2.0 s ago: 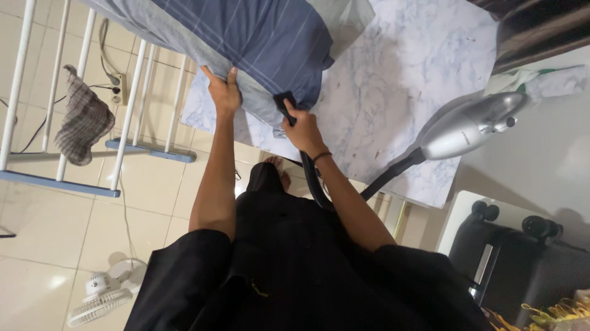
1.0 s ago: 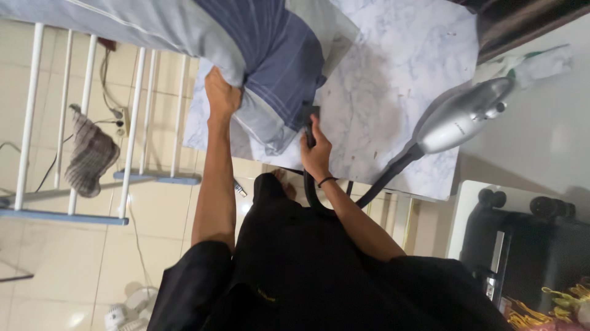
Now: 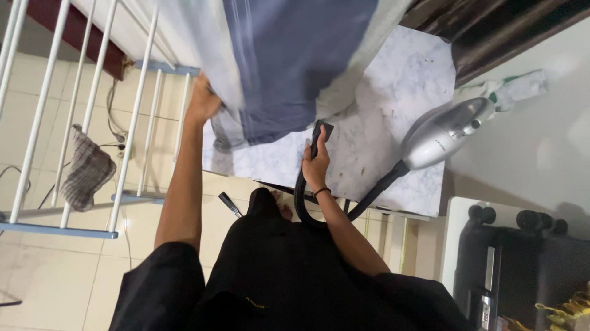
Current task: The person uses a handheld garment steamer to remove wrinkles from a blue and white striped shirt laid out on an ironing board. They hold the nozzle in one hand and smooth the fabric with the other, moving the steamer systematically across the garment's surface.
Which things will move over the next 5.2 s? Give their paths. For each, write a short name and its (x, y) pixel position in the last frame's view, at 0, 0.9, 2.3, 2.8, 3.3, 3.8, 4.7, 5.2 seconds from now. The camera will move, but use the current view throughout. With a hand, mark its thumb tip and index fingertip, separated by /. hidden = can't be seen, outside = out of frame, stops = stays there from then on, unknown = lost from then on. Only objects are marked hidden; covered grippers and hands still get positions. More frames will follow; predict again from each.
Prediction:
blue and grey striped pillow: (281, 55) (287, 67) (288, 31) (289, 8) (295, 0) (300, 0) (301, 13) (309, 12)
silver handheld steamer with black hose and nozzle: (444, 135) (442, 143) (438, 118) (450, 110) (459, 108) (460, 112) (452, 116) (459, 112)
left hand: (213, 94)/(214, 74) (240, 144)/(232, 113) (245, 142)/(246, 118) (281, 102)/(273, 77) (301, 97)/(288, 63) (300, 105)/(288, 71) (296, 105)/(287, 77) (289, 108)/(280, 80)
right hand: (306, 146)/(323, 125) (263, 112)/(264, 89) outside outside outside outside (278, 9)/(274, 26) outside

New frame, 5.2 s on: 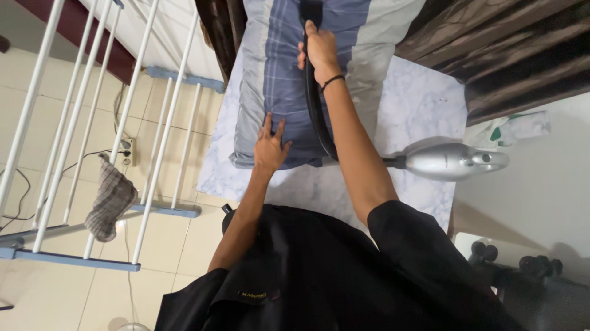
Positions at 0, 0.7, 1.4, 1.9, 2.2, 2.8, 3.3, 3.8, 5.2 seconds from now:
blue and grey striped pillow: (313, 60) (316, 78) (315, 96) (306, 98) (301, 99) (312, 101) (307, 102) (302, 108) (290, 91)
silver handheld steamer with black hose and nozzle: (450, 162) (453, 176) (462, 178) (463, 182) (462, 178) (479, 182) (474, 177) (460, 183) (450, 170)
left hand: (291, 145)/(284, 119) (280, 151)/(283, 129) (287, 158)/(304, 134) (259, 133)/(276, 120) (283, 147)/(284, 125) (333, 151)/(299, 120) (303, 160)/(287, 133) (282, 153)/(280, 159) (286, 158)/(288, 161)
right hand: (309, 22)/(305, 42) (301, 127)/(298, 137) (339, 145)/(330, 157) (323, 166)/(338, 160) (356, 143)/(361, 137) (351, 170)/(355, 156) (333, 149)/(336, 132) (303, 176)/(306, 156) (325, 165)/(334, 147)

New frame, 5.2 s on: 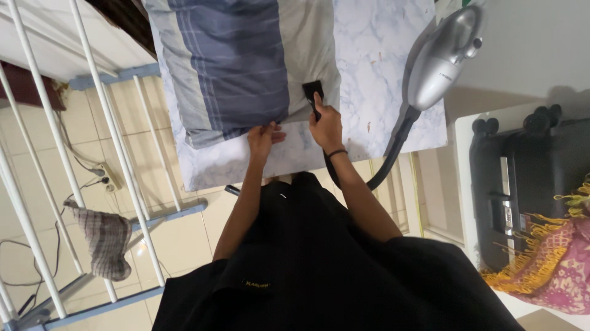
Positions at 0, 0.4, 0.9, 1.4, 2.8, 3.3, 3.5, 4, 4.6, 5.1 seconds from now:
blue and grey striped pillow: (244, 51) (249, 39) (251, 30) (252, 32) (256, 30) (257, 20) (255, 13) outside outside outside
silver handheld steamer with black hose and nozzle: (442, 61) (445, 59) (444, 53) (452, 43) (459, 49) (462, 37) (458, 42) (473, 27) (468, 42) (457, 41)
left hand: (272, 124)/(275, 126) (286, 124)/(288, 128) (296, 104)/(301, 81) (302, 96)/(297, 73) (306, 91)/(285, 66) (306, 90)/(290, 63) (305, 88)/(291, 61) (305, 70)/(273, 45) (305, 72)/(275, 59) (299, 75)/(273, 63)
right hand: (313, 113)/(315, 90) (320, 105)/(324, 82) (331, 22)/outside (314, 66)/(309, 41) (308, 54)/(300, 32) outside outside outside (284, 26)/(272, 5) outside

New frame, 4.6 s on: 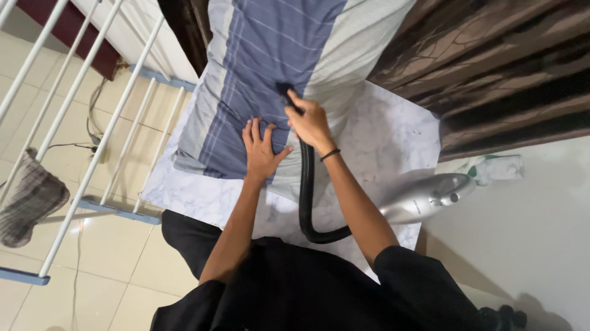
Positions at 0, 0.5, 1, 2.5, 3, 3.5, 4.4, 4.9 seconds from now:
blue and grey striped pillow: (286, 69) (291, 66) (282, 68) (284, 70) (284, 70) (276, 79) (277, 82) (273, 87)
left hand: (292, 147)/(274, 124) (287, 146)/(270, 126) (288, 145)/(270, 126) (281, 143)/(273, 124) (291, 146)/(273, 128) (292, 146)/(272, 128) (291, 146)/(273, 127) (289, 151)/(272, 127)
right hand: (287, 106)/(288, 87) (290, 60)/(294, 40) (306, 98)/(301, 103) (284, 124)/(283, 129) (297, 66)/(291, 77) (334, 68)/(324, 80) (306, 102)/(302, 114) (316, 104)/(312, 116)

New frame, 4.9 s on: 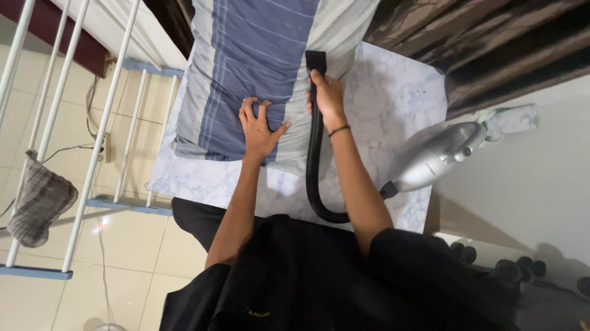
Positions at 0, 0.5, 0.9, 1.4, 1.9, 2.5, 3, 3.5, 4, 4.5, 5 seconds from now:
blue and grey striped pillow: (265, 60) (270, 75) (275, 75) (289, 65) (299, 33) (294, 27) (291, 27) (288, 33) (292, 35) (278, 48) (264, 52)
silver handheld steamer with black hose and nozzle: (435, 157) (444, 160) (451, 167) (460, 169) (460, 154) (456, 156) (449, 144) (442, 152) (437, 154) (428, 162) (428, 161)
left hand: (290, 125)/(269, 102) (286, 164)/(285, 132) (285, 166)/(289, 136) (291, 166)/(293, 132) (296, 167)/(295, 135) (300, 109)/(262, 72) (296, 118)/(280, 80) (295, 116)/(278, 82) (289, 120)/(276, 88) (285, 123)/(265, 88) (282, 119)/(262, 85)
right hand: (313, 73)/(309, 86) (310, 121)/(308, 133) (307, 144)/(307, 157) (330, 81)/(327, 97) outside/(341, 15) (333, 72)/(329, 84) outside (277, 56)/(279, 73) (256, 7)/(259, 28) (297, 22)/(296, 41) (301, 94)/(302, 107)

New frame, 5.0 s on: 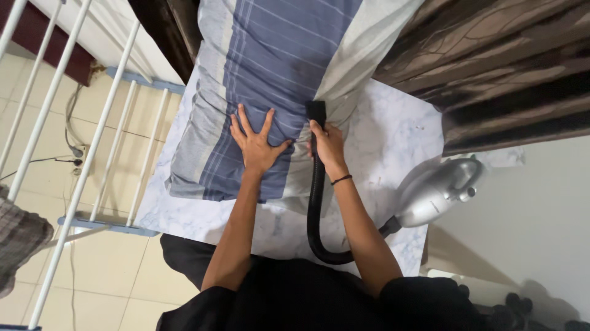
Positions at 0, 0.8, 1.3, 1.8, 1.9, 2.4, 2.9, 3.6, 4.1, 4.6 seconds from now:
blue and grey striped pillow: (277, 78) (280, 90) (295, 89) (296, 85) (296, 84) (300, 82) (302, 73) (315, 52) stops
silver handheld steamer with black hose and nozzle: (437, 193) (443, 203) (455, 197) (463, 195) (461, 193) (473, 194) (458, 186) (459, 166) (467, 154) (459, 163)
left hand: (291, 144)/(273, 110) (286, 144)/(274, 117) (292, 166)/(276, 137) (296, 167)/(278, 137) (296, 168)/(278, 138) (298, 166)/(281, 137) (294, 149)/(278, 127) (280, 132)/(261, 114) (276, 133)/(260, 128) (275, 131)/(258, 124)
right hand: (311, 121)/(311, 133) (314, 153)/(313, 166) (314, 154)/(313, 167) (344, 73)/(341, 90) (343, 66)/(339, 84) (337, 109)/(335, 124) (315, 77)/(314, 96) (287, 22)/(292, 42) outside/(321, 8) (259, 80)/(264, 96)

